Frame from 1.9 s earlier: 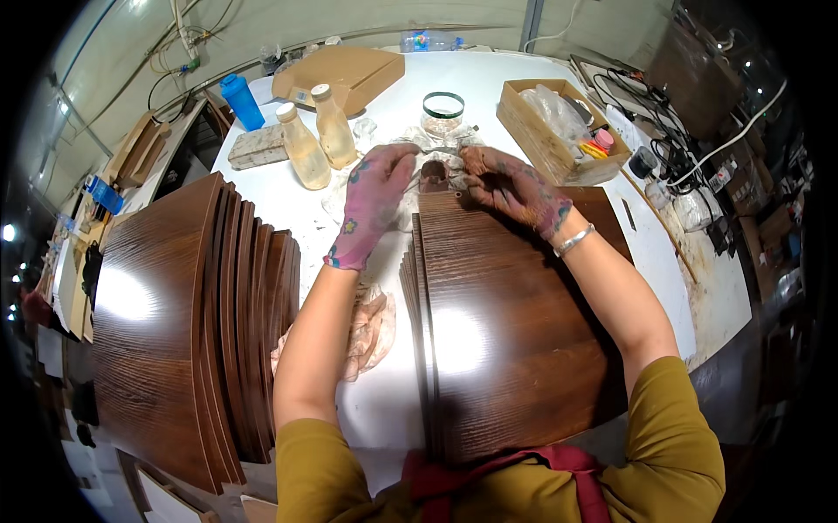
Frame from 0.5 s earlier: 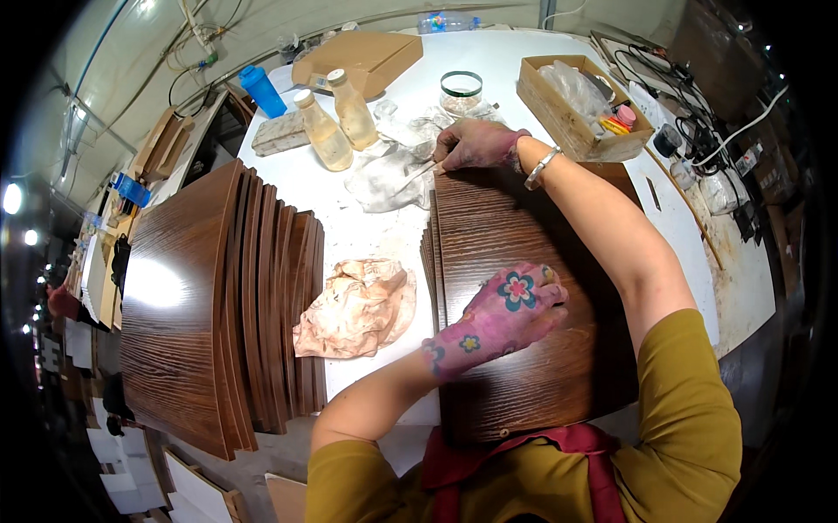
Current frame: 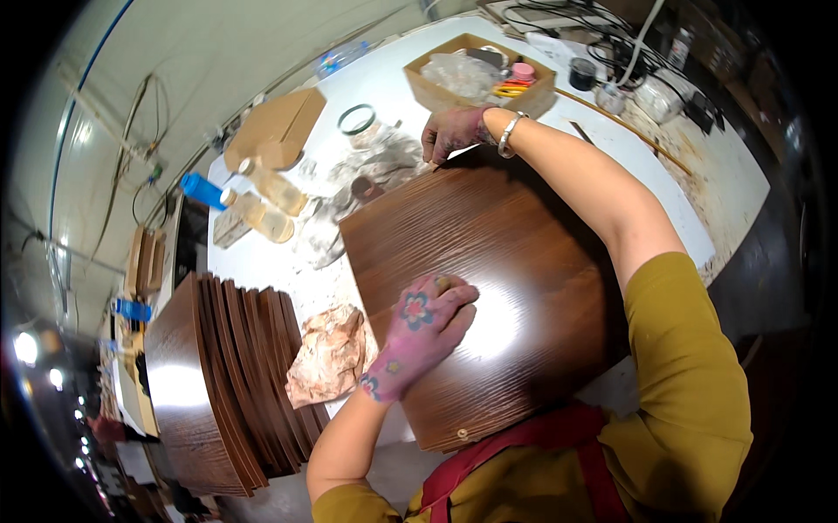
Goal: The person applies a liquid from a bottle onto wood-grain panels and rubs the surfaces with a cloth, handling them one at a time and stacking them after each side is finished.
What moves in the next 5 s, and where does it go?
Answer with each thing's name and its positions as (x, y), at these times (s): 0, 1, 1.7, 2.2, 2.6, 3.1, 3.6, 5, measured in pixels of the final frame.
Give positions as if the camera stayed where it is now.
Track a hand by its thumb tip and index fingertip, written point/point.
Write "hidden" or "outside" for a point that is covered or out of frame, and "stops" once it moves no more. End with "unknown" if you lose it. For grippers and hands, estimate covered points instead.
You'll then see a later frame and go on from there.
small thin edge-finishing tool: (429, 162) (511, 127) (607, 244) (665, 349) (614, 367) (552, 403) (419, 469) (346, 287)
left hand: (469, 312)/(472, 296) (458, 305)/(465, 284) (456, 295)/(457, 274) (467, 304)/(470, 267) (470, 304)/(471, 270) (475, 300)/(471, 263) (479, 299)/(474, 259) (562, 420)/(531, 375)
right hand: (438, 167)/(432, 161) (511, 133)/(520, 132) (609, 251)/(615, 244) (665, 366)/(668, 354) (611, 381)/(617, 373) (553, 411)/(557, 409) (429, 470)/(424, 466) (363, 295)/(356, 296)

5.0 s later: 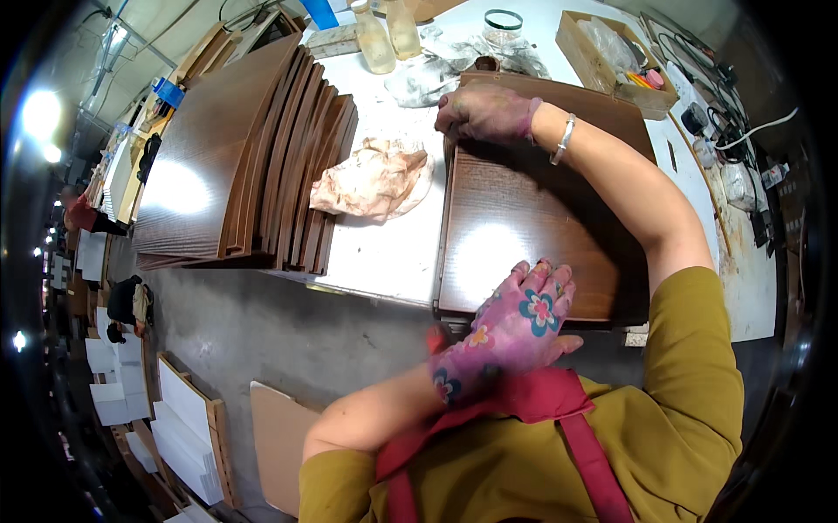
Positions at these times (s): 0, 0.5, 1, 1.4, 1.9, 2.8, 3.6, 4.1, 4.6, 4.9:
stained peach cloth: (373, 179) (373, 179) (378, 176) (512, 247) (608, 291) (398, 307) (404, 231) (441, 125) (464, 72) (469, 45)
small thin edge-finishing tool: (441, 118) (472, 40) (613, 146) (603, 133) (607, 140) (615, 147) (582, 251) (575, 260) (586, 259) (584, 258)
left hand: (570, 342)/(562, 284) (561, 331)/(558, 293) (394, 195)/(378, 160) (497, 275)/(502, 194) (623, 349)/(654, 334) (439, 335)/(462, 299) (415, 232)/(405, 170) (452, 140)/(454, 105) (495, 80)/(494, 58) (495, 52)/(494, 37)
right hand: (453, 132)/(443, 132) (473, 45)/(471, 44) (627, 153)/(613, 143) (610, 163)/(606, 131) (615, 147)/(604, 139) (628, 160)/(611, 145) (588, 268)/(581, 255) (577, 275)/(574, 259) (591, 277)/(588, 259) (588, 281)/(586, 257)

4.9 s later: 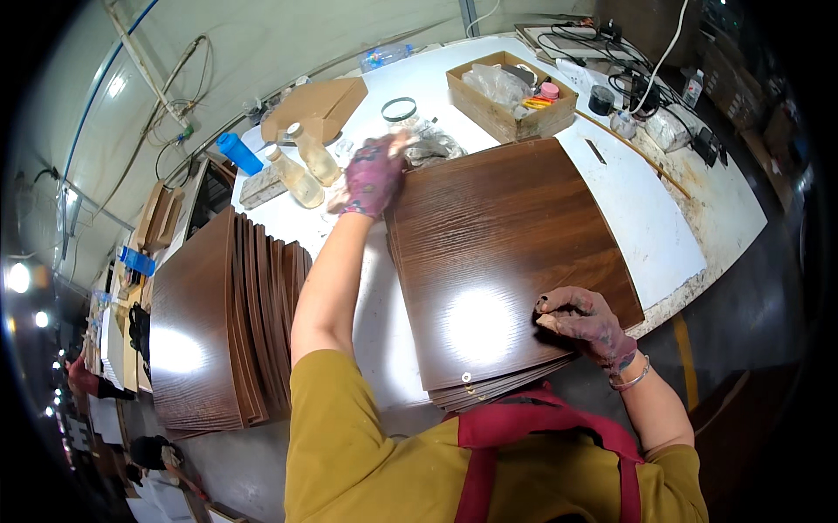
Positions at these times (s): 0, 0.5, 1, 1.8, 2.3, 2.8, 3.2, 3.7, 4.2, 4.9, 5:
dark wood-grain panel: (504, 259) (504, 259) (504, 259) (504, 259) (504, 259) (504, 259) (504, 259) (504, 254) (494, 170) (526, 264) (530, 261)
stained peach cloth: (373, 163) (405, 156) (524, 129) (542, 115) (611, 198) (687, 209) (336, 211) (352, 296) stops
small thin edge-finishing tool: (541, 311) (543, 306) (560, 294) (563, 288) (556, 301) (579, 322) (596, 304) (563, 297) (656, 229) (648, 197) (638, 223)
left hand: (399, 155)/(393, 140) (419, 160)/(409, 148) (549, 141)/(540, 115) (558, 118)/(551, 102) (642, 211)/(647, 205) (666, 149)/(684, 163) (300, 174)/(304, 166) (416, 170)/(399, 157) (387, 55)/(364, 67) (528, 392)/(528, 353) (565, 382)/(555, 338)
right hand: (552, 329)/(543, 308) (556, 326)/(545, 307) (570, 307)/(561, 292) (575, 300)/(560, 286) (561, 318)/(550, 303) (592, 343)/(577, 326) (598, 328)/(593, 312) (560, 313)/(564, 298) (664, 234)/(657, 229) (666, 204)/(649, 192) (655, 228)/(638, 217)

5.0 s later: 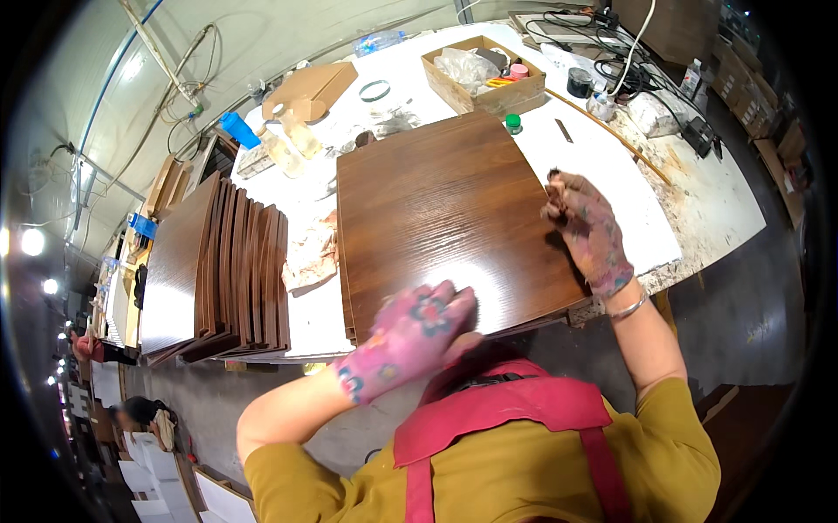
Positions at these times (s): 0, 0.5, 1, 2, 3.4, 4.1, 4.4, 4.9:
dark wood-grain panel: (452, 222) (457, 241) (446, 235) (454, 245) (451, 236) stops
small thin edge-finishing tool: (553, 184) (582, 234) (565, 210) (352, 150) (496, 120) (542, 192) (577, 274) (596, 286)
left hand: (472, 344)/(467, 298) (425, 156)/(409, 137) (478, 266)/(489, 219) (430, 214)/(420, 180) (400, 213)/(401, 185) (393, 204)/(396, 178) (394, 200)/(394, 177) (403, 192)/(402, 170)
right hand: (571, 189)/(556, 179) (585, 246)/(585, 231) (567, 231)/(565, 211) (355, 156)/(358, 153) (497, 123)/(499, 123) (551, 201)/(546, 201) (585, 288)/(582, 284) (590, 302)/(596, 293)

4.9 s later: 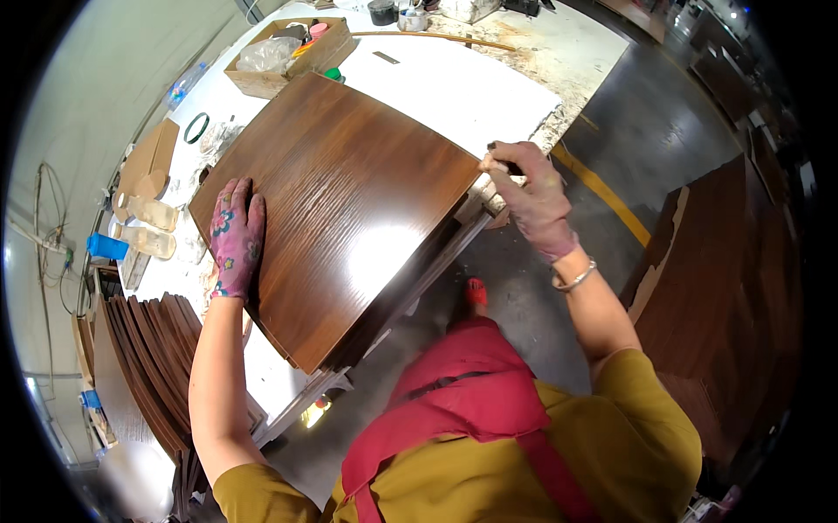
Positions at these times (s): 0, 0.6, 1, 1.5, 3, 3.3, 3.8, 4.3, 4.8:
stained peach cloth: (212, 281) (212, 281) (212, 281) (212, 281) (212, 281) (221, 303) (208, 317) (262, 413) (261, 373)
small thin edge-finishing tool: (488, 158) (430, 224) (309, 386) (265, 288) (179, 182) (245, 144) (281, 154) (274, 148) (423, 119)
left hand: (256, 198)/(245, 180) (257, 196)/(245, 181) (259, 194)/(250, 180) (409, 251)/(387, 213) (386, 256)/(354, 216) (241, 298)/(208, 295) (220, 334)/(184, 328) (265, 415)/(237, 406) (286, 378)/(291, 365)
right hand: (493, 176)/(493, 165) (434, 232)/(436, 222) (329, 392)/(320, 387) (281, 295)/(270, 284) (183, 185)/(182, 183) (252, 144)/(247, 143) (290, 154)/(283, 154) (284, 147)/(277, 151) (434, 117)/(421, 116)

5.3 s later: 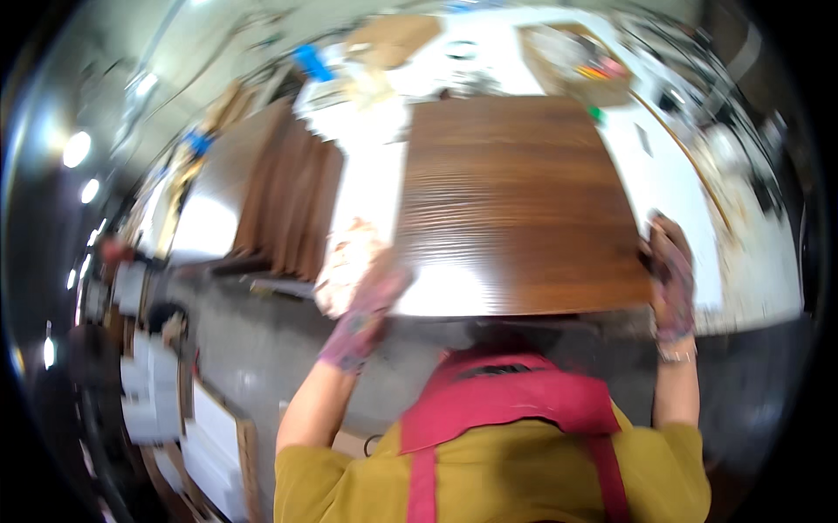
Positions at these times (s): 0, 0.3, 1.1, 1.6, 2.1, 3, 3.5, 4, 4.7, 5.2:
dark wood-grain panel: (517, 207) (450, 182) (245, 189) (232, 185) (226, 181) stops
stained peach cloth: (347, 265) (347, 265) (347, 265) (347, 265) (355, 259) (219, 154) (293, 108) (250, 83) (380, 218) (380, 218)
small thin edge-finishing tool: (655, 224) (629, 200) (211, 185) (223, 175) (514, 137) (205, 239) (198, 221) (243, 152) (511, 128) (433, 90)
left hand: (402, 271)/(408, 250) (318, 262)/(330, 233) (187, 237)/(179, 226) (180, 228)/(170, 217) (316, 277)/(313, 245) (206, 160)/(205, 127) (280, 108)/(290, 94) (225, 53)/(235, 41) (391, 162)/(381, 138) (441, 157)/(420, 147)
right hand: (659, 233)/(653, 221) (633, 216)/(626, 190) (217, 199)/(218, 181) (226, 183)/(230, 173) (520, 153)/(515, 135) (213, 245)/(213, 242) (204, 225)/(200, 223) (252, 154)/(248, 151) (524, 139)/(514, 128) (434, 95)/(439, 92)

